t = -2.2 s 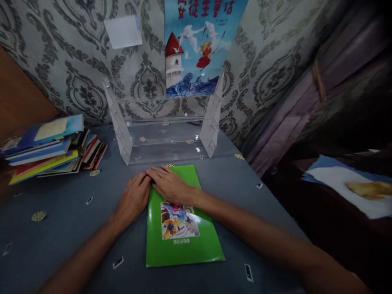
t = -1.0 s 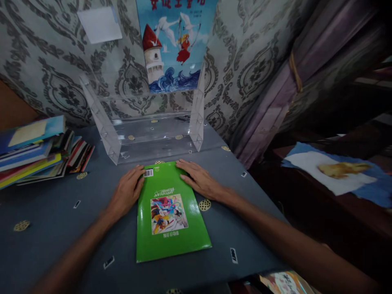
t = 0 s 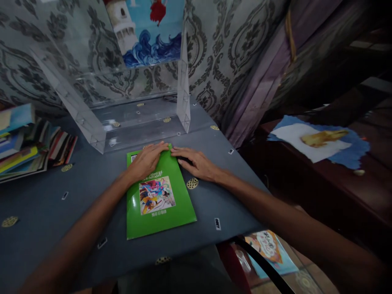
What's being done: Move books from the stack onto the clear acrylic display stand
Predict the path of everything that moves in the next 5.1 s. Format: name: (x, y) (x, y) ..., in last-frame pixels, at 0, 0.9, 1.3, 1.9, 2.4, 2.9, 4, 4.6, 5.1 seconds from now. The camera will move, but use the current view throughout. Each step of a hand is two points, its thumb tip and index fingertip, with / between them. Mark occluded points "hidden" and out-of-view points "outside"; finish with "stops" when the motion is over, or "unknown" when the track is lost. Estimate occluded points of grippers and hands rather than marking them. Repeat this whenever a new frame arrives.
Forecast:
left hand: (158, 154)/(170, 148) (172, 179)/(184, 173) (177, 200)/(191, 191) (177, 228)/(196, 212) (170, 255)/(184, 228) (125, 271)/(142, 239) (183, 246)/(192, 225) (186, 244)/(195, 226) (172, 167)/(179, 161)
right hand: (178, 160)/(169, 155) (187, 209)/(175, 196) (195, 231)/(182, 215) (205, 254)/(189, 243) (204, 251)/(184, 244) (184, 255)/(167, 250) (206, 246)/(191, 235) (208, 241)/(191, 235) (191, 210)/(180, 205)

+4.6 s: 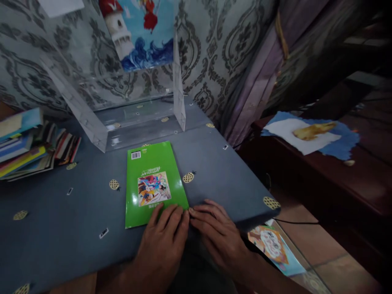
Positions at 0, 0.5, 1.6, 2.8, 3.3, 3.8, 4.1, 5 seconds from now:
green Journey to the West book: (154, 183) (154, 183) (154, 183) (152, 180) (163, 172) (167, 174) (173, 176) (170, 179)
left hand: (180, 229)/(190, 214) (168, 162)/(175, 157) (142, 156)/(143, 146) (120, 149)/(130, 145) (153, 159)/(158, 143) (145, 153)/(148, 151) (163, 146)/(168, 143) (152, 190)/(153, 191)
right hand: (201, 227)/(185, 221) (185, 199)/(175, 195) (172, 156)/(167, 149) (165, 156)/(161, 147) unknown

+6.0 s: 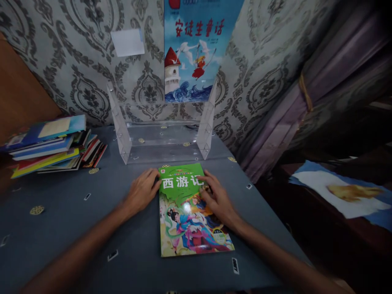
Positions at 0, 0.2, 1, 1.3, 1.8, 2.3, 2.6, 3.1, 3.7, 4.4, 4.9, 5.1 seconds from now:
left hand: (158, 180)/(160, 180) (159, 181)/(162, 179) (159, 181)/(165, 173) (159, 181)/(163, 176) (159, 181)/(162, 177) (174, 179)/(177, 174) (191, 172)/(199, 173) (197, 173)/(205, 172) (202, 177)/(207, 175) (203, 185)/(209, 179) (204, 188)/(208, 182) (205, 190)/(210, 185)
right hand: (199, 188)/(195, 178) (184, 188)/(177, 178) (162, 188)/(161, 172) (172, 186)/(171, 172) (191, 181)/(187, 170) (203, 170)/(195, 164) (210, 162)/(200, 159) (208, 161)/(199, 159) (211, 162)/(197, 163) (214, 161)/(199, 165) (207, 174)/(196, 171) (211, 181)/(196, 170)

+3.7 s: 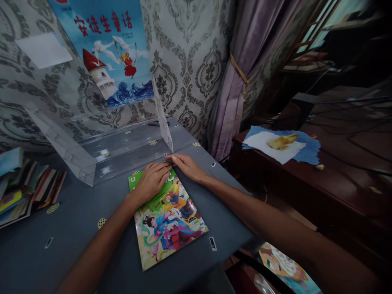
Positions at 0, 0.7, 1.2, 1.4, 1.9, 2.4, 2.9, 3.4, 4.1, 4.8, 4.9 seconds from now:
left hand: (169, 173)/(174, 169) (171, 180)/(176, 172) (173, 182)/(177, 175) (173, 185)/(178, 177) (173, 186)/(179, 180) (174, 190)/(180, 182) (177, 196)/(183, 187) (184, 210)/(189, 197) (196, 238)/(204, 222) (188, 258)/(209, 242) (184, 264)/(204, 245)
right hand: (170, 156)/(163, 160) (172, 155)/(164, 162) (171, 168)/(162, 168) (179, 173)/(162, 167) (179, 174)/(162, 170) (180, 174)/(164, 171) (185, 180)/(166, 175) (188, 184)/(169, 182) (200, 205)/(179, 199) (210, 233)/(189, 219) (213, 243)/(192, 225)

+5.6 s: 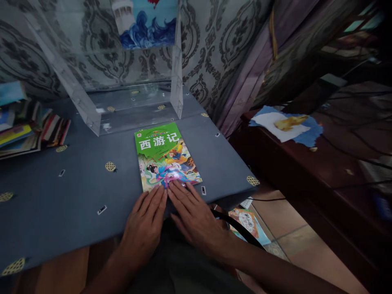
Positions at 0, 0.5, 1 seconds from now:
left hand: (156, 212)/(169, 193) (142, 216)/(155, 197) (146, 190)/(153, 187)
right hand: (175, 211)/(164, 190) (161, 215)/(151, 194) (172, 198)/(162, 181)

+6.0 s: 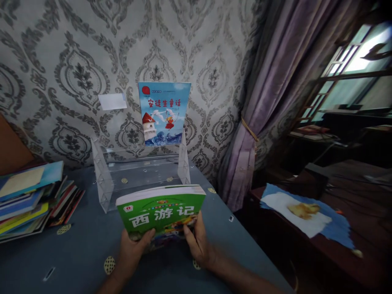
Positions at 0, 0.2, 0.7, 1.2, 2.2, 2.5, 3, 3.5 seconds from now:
green Journey to the West book: (162, 220) (162, 217) (162, 208) (167, 192) (169, 199) (168, 195) (169, 183) (171, 146)
left hand: (154, 227)/(150, 223) (153, 225)/(149, 221) (153, 212)/(148, 211) (156, 199)/(152, 194) (151, 201)/(142, 188) (149, 195)/(140, 182) (149, 180)/(139, 167) (154, 151)/(140, 139)
right hand: (186, 226)/(183, 206) (185, 220)/(180, 208) (183, 210)/(181, 206) (186, 196)/(182, 194) (187, 203)/(184, 188) (188, 196)/(186, 180) (191, 181)/(191, 163) (194, 153)/(191, 139)

